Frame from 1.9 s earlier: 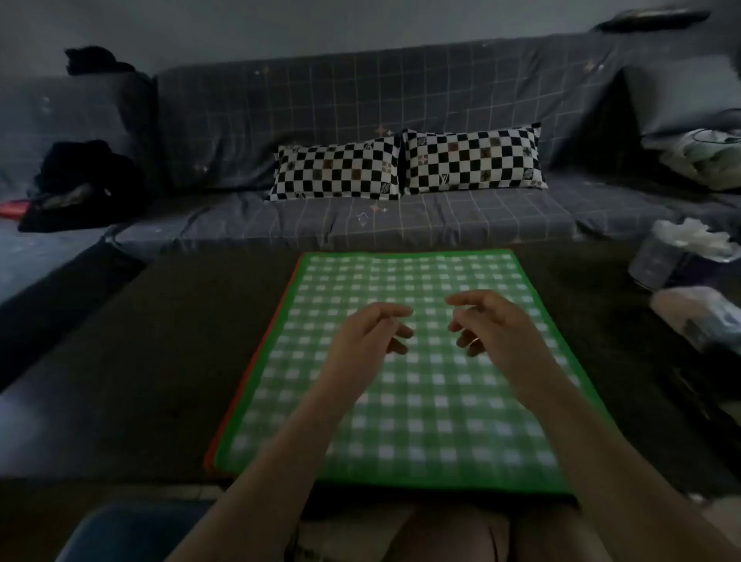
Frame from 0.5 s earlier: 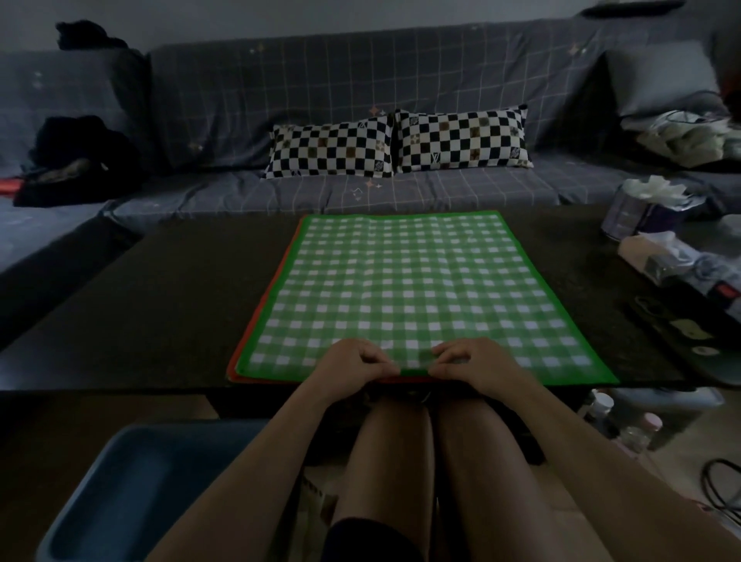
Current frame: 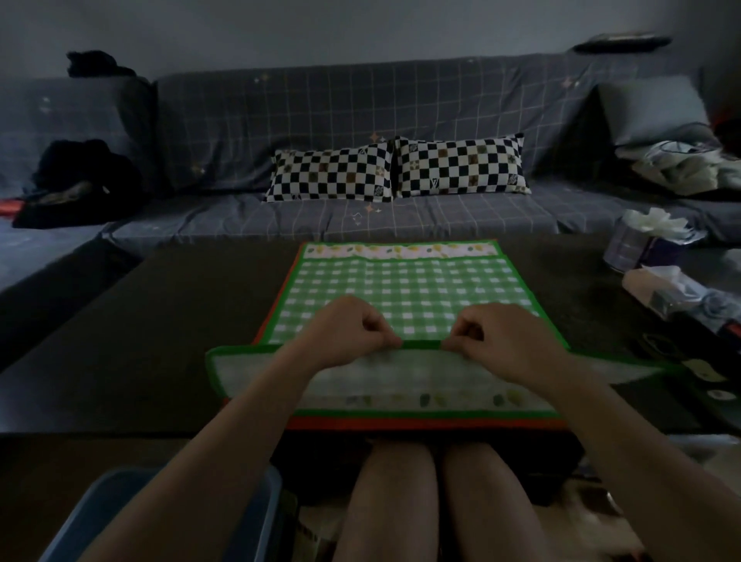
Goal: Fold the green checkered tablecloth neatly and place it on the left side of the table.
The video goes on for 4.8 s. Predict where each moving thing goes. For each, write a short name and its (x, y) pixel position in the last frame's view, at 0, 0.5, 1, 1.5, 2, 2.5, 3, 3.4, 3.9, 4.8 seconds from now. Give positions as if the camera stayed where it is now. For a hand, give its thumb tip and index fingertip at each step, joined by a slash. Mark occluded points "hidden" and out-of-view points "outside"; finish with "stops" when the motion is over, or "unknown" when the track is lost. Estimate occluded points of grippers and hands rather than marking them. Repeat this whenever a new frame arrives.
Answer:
left hand: (399, 338)/(395, 342) (391, 298)/(387, 303) (401, 305)/(399, 303) (411, 324)/(402, 307) (408, 328)/(402, 305) (403, 329)/(396, 307) (338, 323)/(327, 301) (350, 311)/(341, 295) (383, 259)/(381, 252) (368, 224)/(367, 237)
right hand: (436, 338)/(450, 342) (426, 299)/(429, 300) (432, 302)/(433, 303) (433, 327)/(426, 312) (481, 322)/(491, 303) (433, 323)/(434, 302) (434, 323)/(434, 301) (433, 313)/(433, 297) (428, 258)/(427, 247) (441, 221)/(444, 227)

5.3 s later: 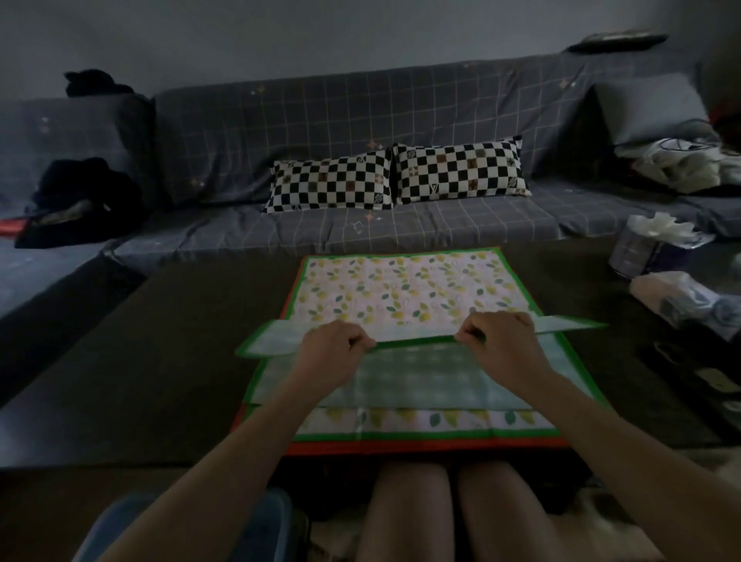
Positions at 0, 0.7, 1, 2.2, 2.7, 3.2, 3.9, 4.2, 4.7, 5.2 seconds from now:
green checkered tablecloth: (417, 362) (417, 363) (420, 364) (421, 370) (411, 366) (404, 369) (419, 368) (419, 366) (439, 357) (463, 355)
left hand: (370, 334)/(368, 342) (375, 365)/(363, 389) (401, 342)/(400, 326) (403, 339)/(399, 315) (398, 338)/(395, 317) (323, 343)/(319, 320) (322, 341)/(303, 329) (300, 330)/(286, 319) (313, 284)/(307, 290) (384, 269)/(376, 276)
right hand: (457, 328)/(462, 336) (457, 385)/(466, 394) (455, 385)/(464, 393) (493, 333)/(500, 313) (414, 339)/(414, 321) (407, 346)/(412, 320) (388, 361)/(380, 338) (386, 363)/(381, 338) (359, 391)/(378, 341) (425, 347)/(425, 337)

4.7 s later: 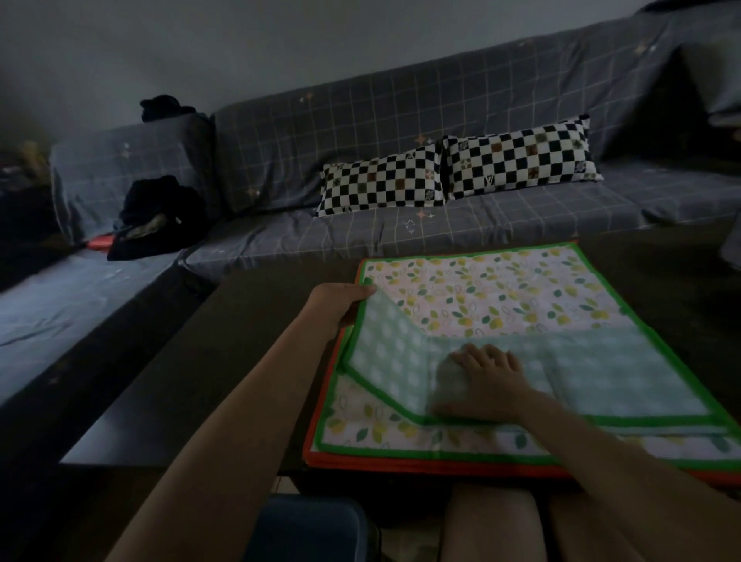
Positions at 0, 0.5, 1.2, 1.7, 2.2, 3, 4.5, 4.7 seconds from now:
green checkered tablecloth: (521, 371) (551, 370) (561, 372) (555, 378) (542, 378) (531, 366) (537, 365) (534, 360)
left hand: (379, 293)/(373, 299) (455, 275)/(446, 283) (530, 331)/(508, 332) (503, 341)/(503, 331) (488, 359)/(475, 343) (511, 373)/(501, 342) (496, 323)/(489, 330) (483, 325)/(478, 332)
right hand: (432, 406)/(448, 351) (506, 360)/(502, 348) (550, 381)/(539, 376) (530, 393)/(543, 373) (548, 367)/(549, 361) (541, 382)/(543, 350) (581, 340)/(587, 342) (573, 331)/(582, 332)

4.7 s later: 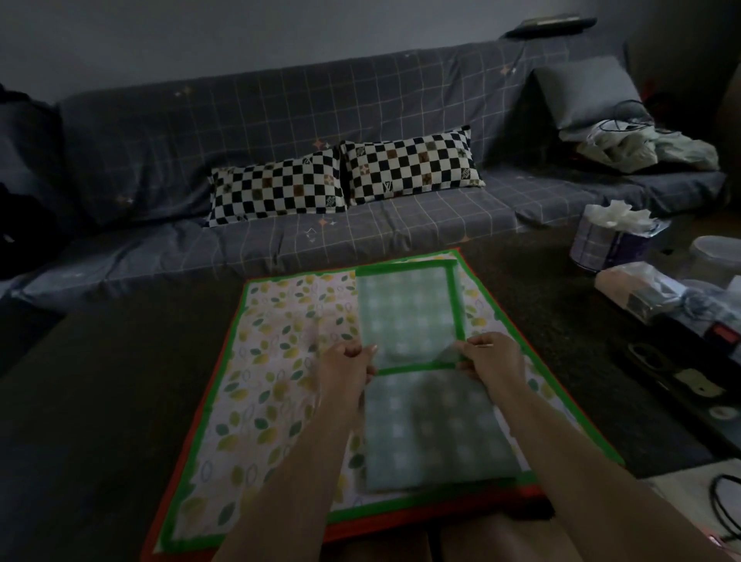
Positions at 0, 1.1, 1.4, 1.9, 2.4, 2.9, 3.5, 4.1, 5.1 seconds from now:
green checkered tablecloth: (423, 377) (440, 422) (442, 423) (435, 430) (435, 427) (424, 412) (289, 402) (124, 437) (112, 451)
left hand: (372, 346)/(368, 353) (357, 367)/(380, 383) (372, 379)/(381, 382) (424, 402)/(414, 368) (392, 402)/(346, 374) (378, 403)/(349, 372) (231, 406)/(207, 371) (76, 463)/(43, 442) (99, 461)/(96, 432)
right hand: (456, 343)/(463, 343) (462, 356)/(459, 364) (457, 379)/(458, 368) (438, 398)/(437, 363) (471, 394)/(487, 363) (464, 388)/(479, 363) (321, 384)/(339, 349) (130, 450)/(162, 397) (148, 451)/(166, 410)

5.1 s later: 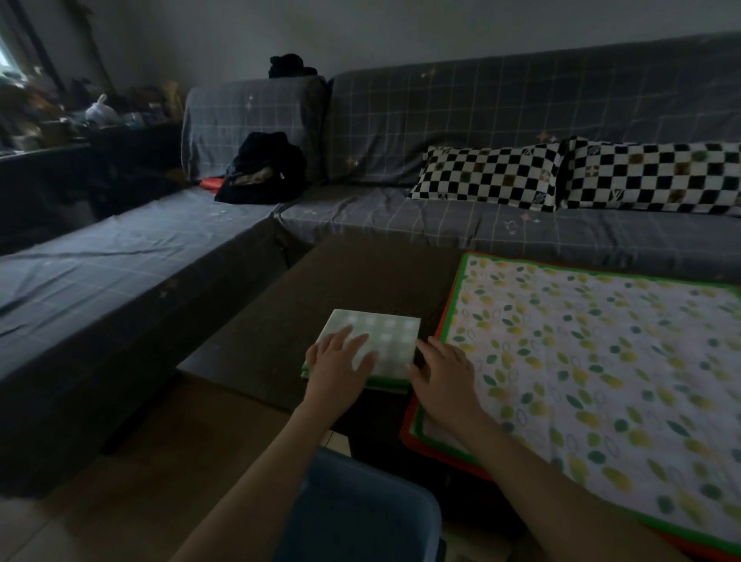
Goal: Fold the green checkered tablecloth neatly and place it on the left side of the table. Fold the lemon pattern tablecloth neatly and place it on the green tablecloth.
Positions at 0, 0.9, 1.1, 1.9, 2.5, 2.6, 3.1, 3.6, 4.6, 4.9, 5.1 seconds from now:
lemon pattern tablecloth: (596, 359) (596, 359) (596, 359) (610, 369) (634, 390) (624, 386) (587, 387) (595, 386) (594, 386) (590, 380) (588, 382)
left hand: (375, 349)/(368, 328) (640, 490)/(626, 465) (635, 514)/(624, 466) (625, 491)/(635, 499) (678, 408)/(649, 411) (658, 366)/(623, 372) (588, 344)/(579, 350) (607, 377)/(589, 356) (613, 393)/(594, 356) (617, 395)/(589, 357) (536, 374)/(522, 340)
right hand: (407, 357)/(417, 333) (668, 490)/(652, 463) (670, 526)/(650, 487) (676, 499)/(675, 503) outside (719, 373)/(722, 379) (633, 355)/(635, 358) (638, 370)/(620, 356) (690, 396)/(692, 361) (648, 394)/(642, 361) (645, 395)/(640, 361)

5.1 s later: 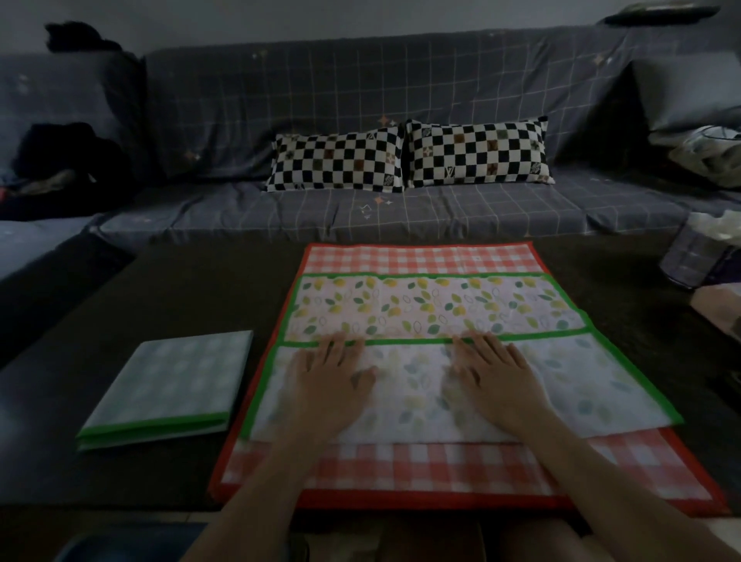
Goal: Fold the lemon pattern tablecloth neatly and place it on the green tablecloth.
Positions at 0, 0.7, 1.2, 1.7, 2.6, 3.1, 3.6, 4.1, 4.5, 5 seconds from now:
lemon pattern tablecloth: (431, 353) (431, 351) (428, 364) (433, 376) (460, 409) (456, 402) (460, 408) (449, 406) (439, 410) (448, 407)
left hand: (371, 364)/(358, 331) (377, 342)/(375, 321) (396, 277)/(395, 268) (396, 268)/(391, 281) (418, 359)/(417, 365) (408, 440)/(413, 444) (448, 395)/(443, 396) (448, 378)/(441, 344) (450, 379)/(444, 343) (445, 374)/(439, 340)
right hand: (459, 362)/(457, 328) (460, 345)/(455, 322) (454, 282)/(449, 269) (454, 271)/(457, 273) (516, 359)/(520, 359) (511, 445)/(511, 445) (510, 458)/(518, 455) (474, 373)/(466, 355) (548, 361)/(555, 335) (477, 361)/(476, 331)

